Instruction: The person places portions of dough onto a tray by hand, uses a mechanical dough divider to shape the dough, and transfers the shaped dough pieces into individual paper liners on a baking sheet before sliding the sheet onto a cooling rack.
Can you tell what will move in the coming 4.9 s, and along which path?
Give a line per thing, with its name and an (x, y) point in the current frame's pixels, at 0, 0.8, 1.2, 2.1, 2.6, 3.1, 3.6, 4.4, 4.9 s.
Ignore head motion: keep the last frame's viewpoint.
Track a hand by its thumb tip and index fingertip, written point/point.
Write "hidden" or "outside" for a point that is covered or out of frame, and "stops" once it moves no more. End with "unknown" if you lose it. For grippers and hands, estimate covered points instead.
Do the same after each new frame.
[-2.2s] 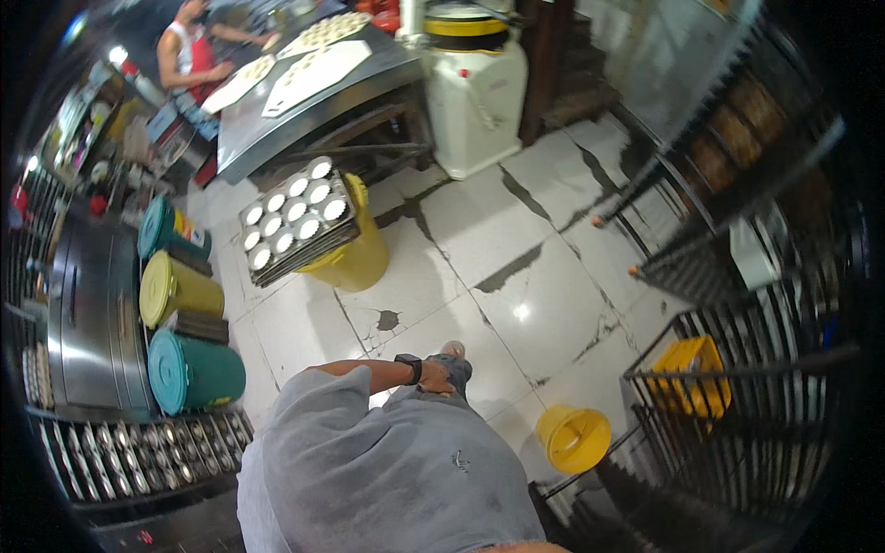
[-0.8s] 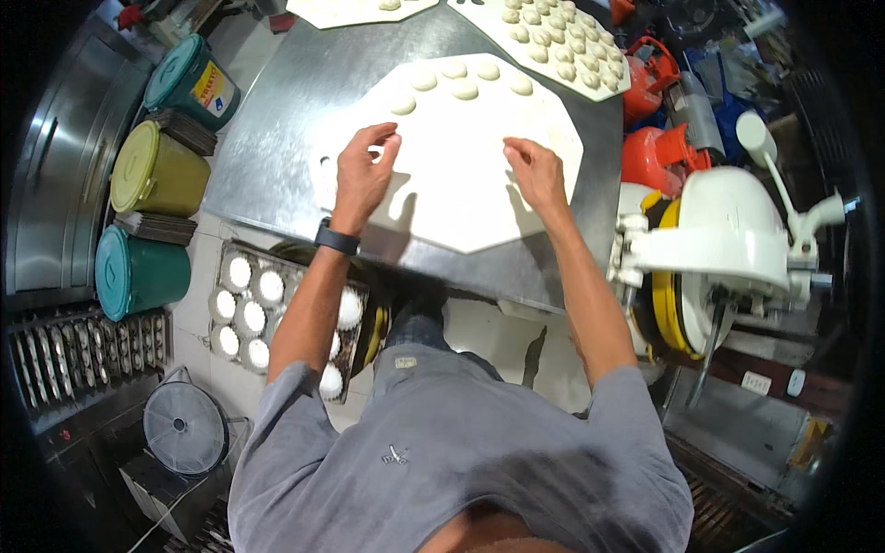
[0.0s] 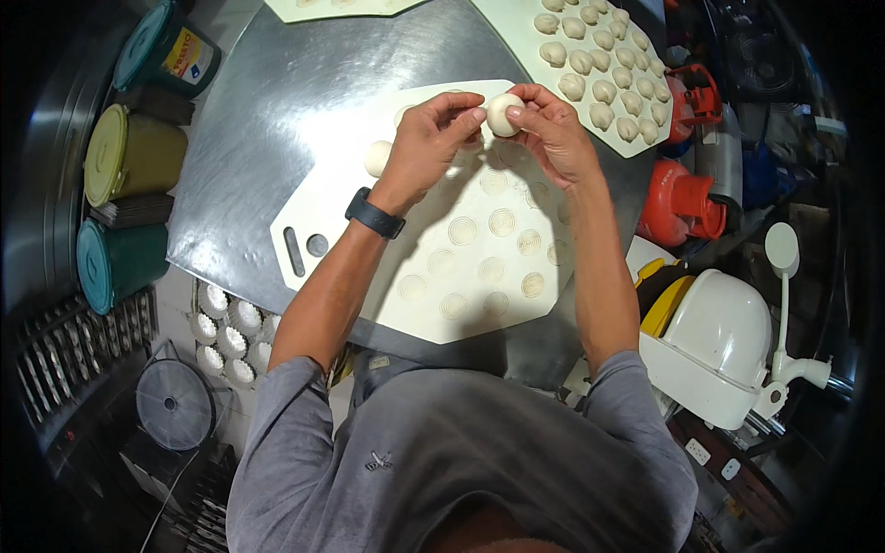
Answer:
round dough ball: (379, 158) (379, 158) (379, 158) (383, 127) (318, 253) (286, 338) (272, 388) stops
round dough ball: (404, 119) (404, 119) (404, 119) (404, 119) (399, 201) (309, 402) (312, 409) stops
round dough ball: (503, 115) (543, 161) (569, 173) (589, 212) (527, 288) (348, 343) (272, 362) (264, 362) (264, 362)
round dough ball: (534, 137) (534, 137) (534, 137) (570, 171) (487, 264) (299, 382) stops
left hand: (480, 114)/(480, 109) outside outside (395, 104)/(397, 101) (407, 225)/(378, 189) (309, 405)/(300, 400) (279, 397)/(265, 391) (303, 373)/(270, 360) (281, 376)/(253, 370)
right hand: (511, 106)/(506, 95) (546, 155)/(541, 141) (574, 166)/(566, 147) (567, 180)/(576, 165) (479, 294)/(484, 264) (303, 386)/(291, 376) (274, 370)/(265, 357) (307, 328)/(291, 321) (312, 388)/(300, 372)

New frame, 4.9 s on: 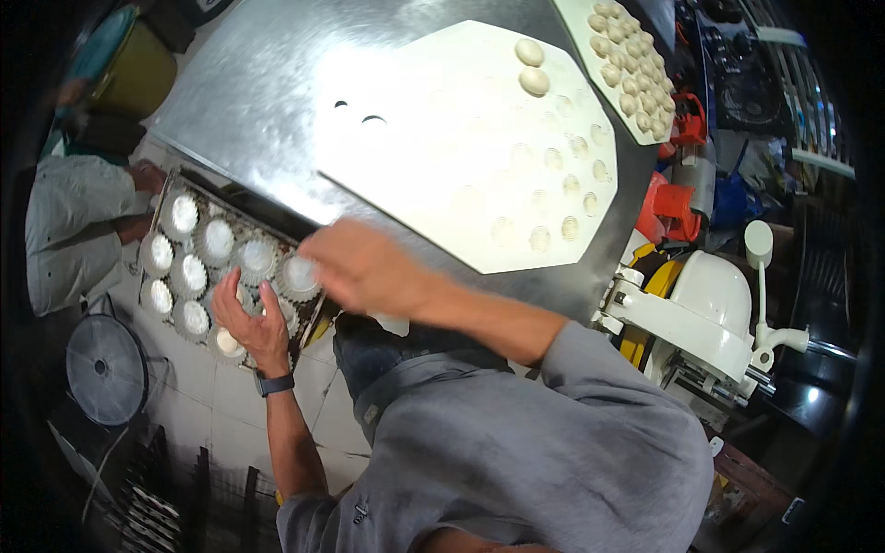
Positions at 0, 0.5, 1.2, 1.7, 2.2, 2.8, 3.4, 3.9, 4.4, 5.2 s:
white octagonal dough tray with dough portions: (625, 62) (625, 62) (625, 62) (625, 62) (625, 62) (621, 53) (622, 56) (525, 168) (469, 240) (504, 395)
round dough ball: (528, 53) (528, 49) (237, 265) (250, 255) hidden hidden hidden hidden (255, 274) (255, 274)
round dough ball: (534, 82) (528, 77) (350, 296) (300, 277) (302, 286) stops
left hand: (267, 283)/(239, 266) (512, 47)/(485, 37) (251, 252)/(231, 243) (256, 248)/(247, 237) (241, 247)/(225, 232) (297, 153)/(283, 127) (304, 155)/(290, 129) (297, 173)/(280, 151) (310, 279)/(346, 274) (416, 411)/(438, 394)
right hand: (327, 264)/(319, 243) (522, 83)/(530, 75) (364, 297)/(357, 271) (308, 274)/(300, 265) (341, 300)/(334, 281) (533, 4)/outside (530, 41)/(540, 1) (464, 337)/(470, 298) (480, 370)/(470, 357) (526, 449)/(514, 454)

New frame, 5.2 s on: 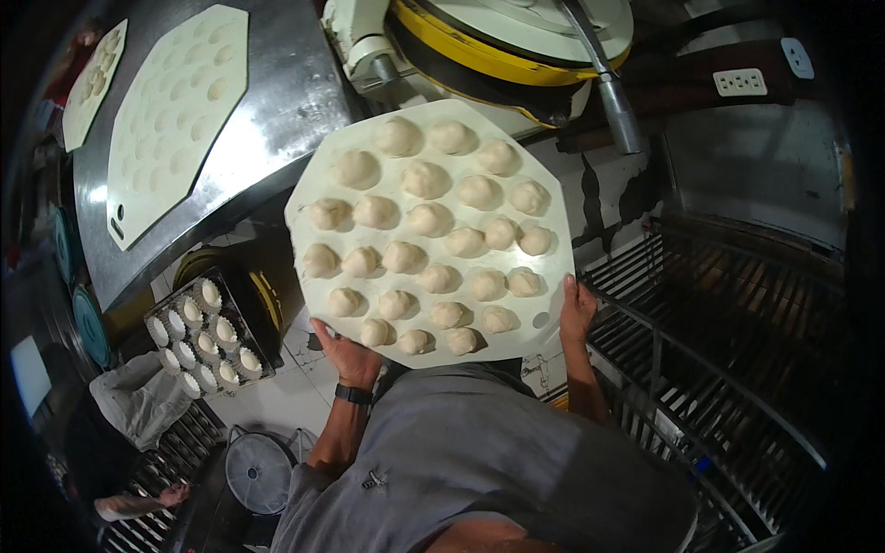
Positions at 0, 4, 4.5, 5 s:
white octagonal dough tray with dough portions: (429, 232) (546, 114) stops
long chrome press lever: hidden hidden (786, 187) (741, 178)
left hand: (311, 317)/(344, 286) (832, 210)/(838, 199) (691, 185)/(699, 167) (672, 141)/(659, 117)
right hand: (567, 277)/(563, 293) (803, 404)/(813, 396) (725, 381)/(732, 369) (696, 350)/(702, 351)

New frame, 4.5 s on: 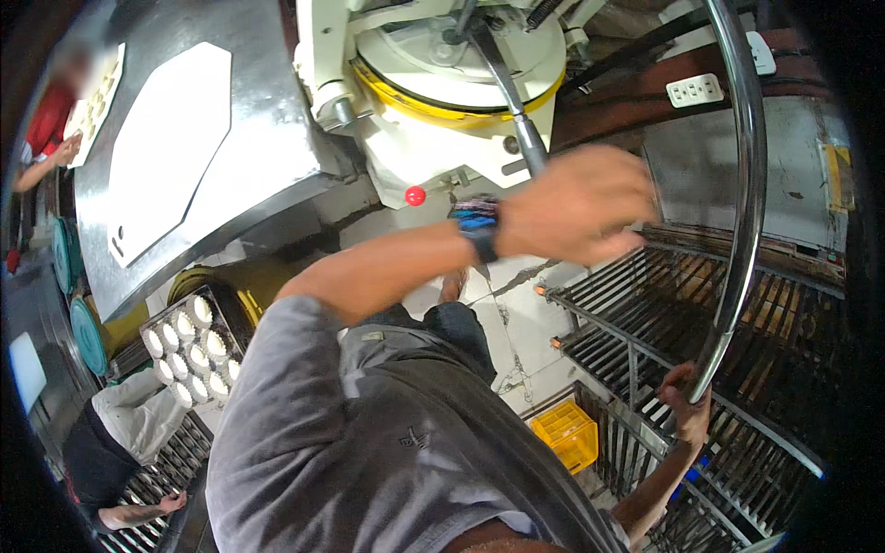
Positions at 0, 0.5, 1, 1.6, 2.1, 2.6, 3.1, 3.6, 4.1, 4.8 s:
long chrome press lever: (748, 194) (702, 187) (677, 145) (652, 127) (750, 172) (745, 189) (746, 197) (748, 203) stops
lever with red knob: (415, 196) (415, 196) (414, 190) (382, 200) (354, 230) stops
left hand: (610, 214)/(616, 199) (610, 163)/(598, 140) (428, 197)/(418, 192) (385, 224)/(379, 221) (356, 234)/(357, 229) stops
right hand: (666, 388)/(675, 376) (637, 358)/(645, 359) (609, 339)/(613, 336) (579, 346)/(590, 337) (604, 338)/(607, 334) (611, 336)/(612, 326) (613, 338)/(616, 330) stops

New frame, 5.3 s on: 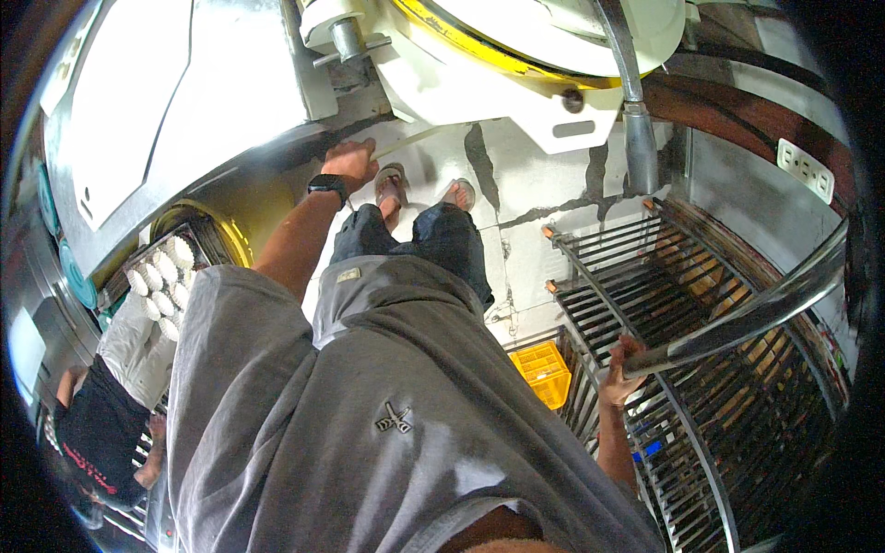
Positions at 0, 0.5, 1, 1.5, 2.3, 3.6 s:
long chrome press lever: (784, 294) (784, 295) (784, 294) (788, 290) (794, 255) (745, 118)
lever with red knob: (364, 156) (364, 157) (365, 155) (363, 156) (367, 155) (448, 114)
left hand: (372, 163)/(367, 150) (371, 163)/(366, 151) (372, 163)/(367, 151) (372, 162)/(366, 151) (382, 163)/(369, 148) (470, 121)/(449, 108)
right hand: (618, 350)/(623, 340) (617, 348)/(622, 341) (617, 351)/(624, 337) (618, 350)/(623, 340) (609, 349)/(624, 336) (605, 336)/(605, 335)

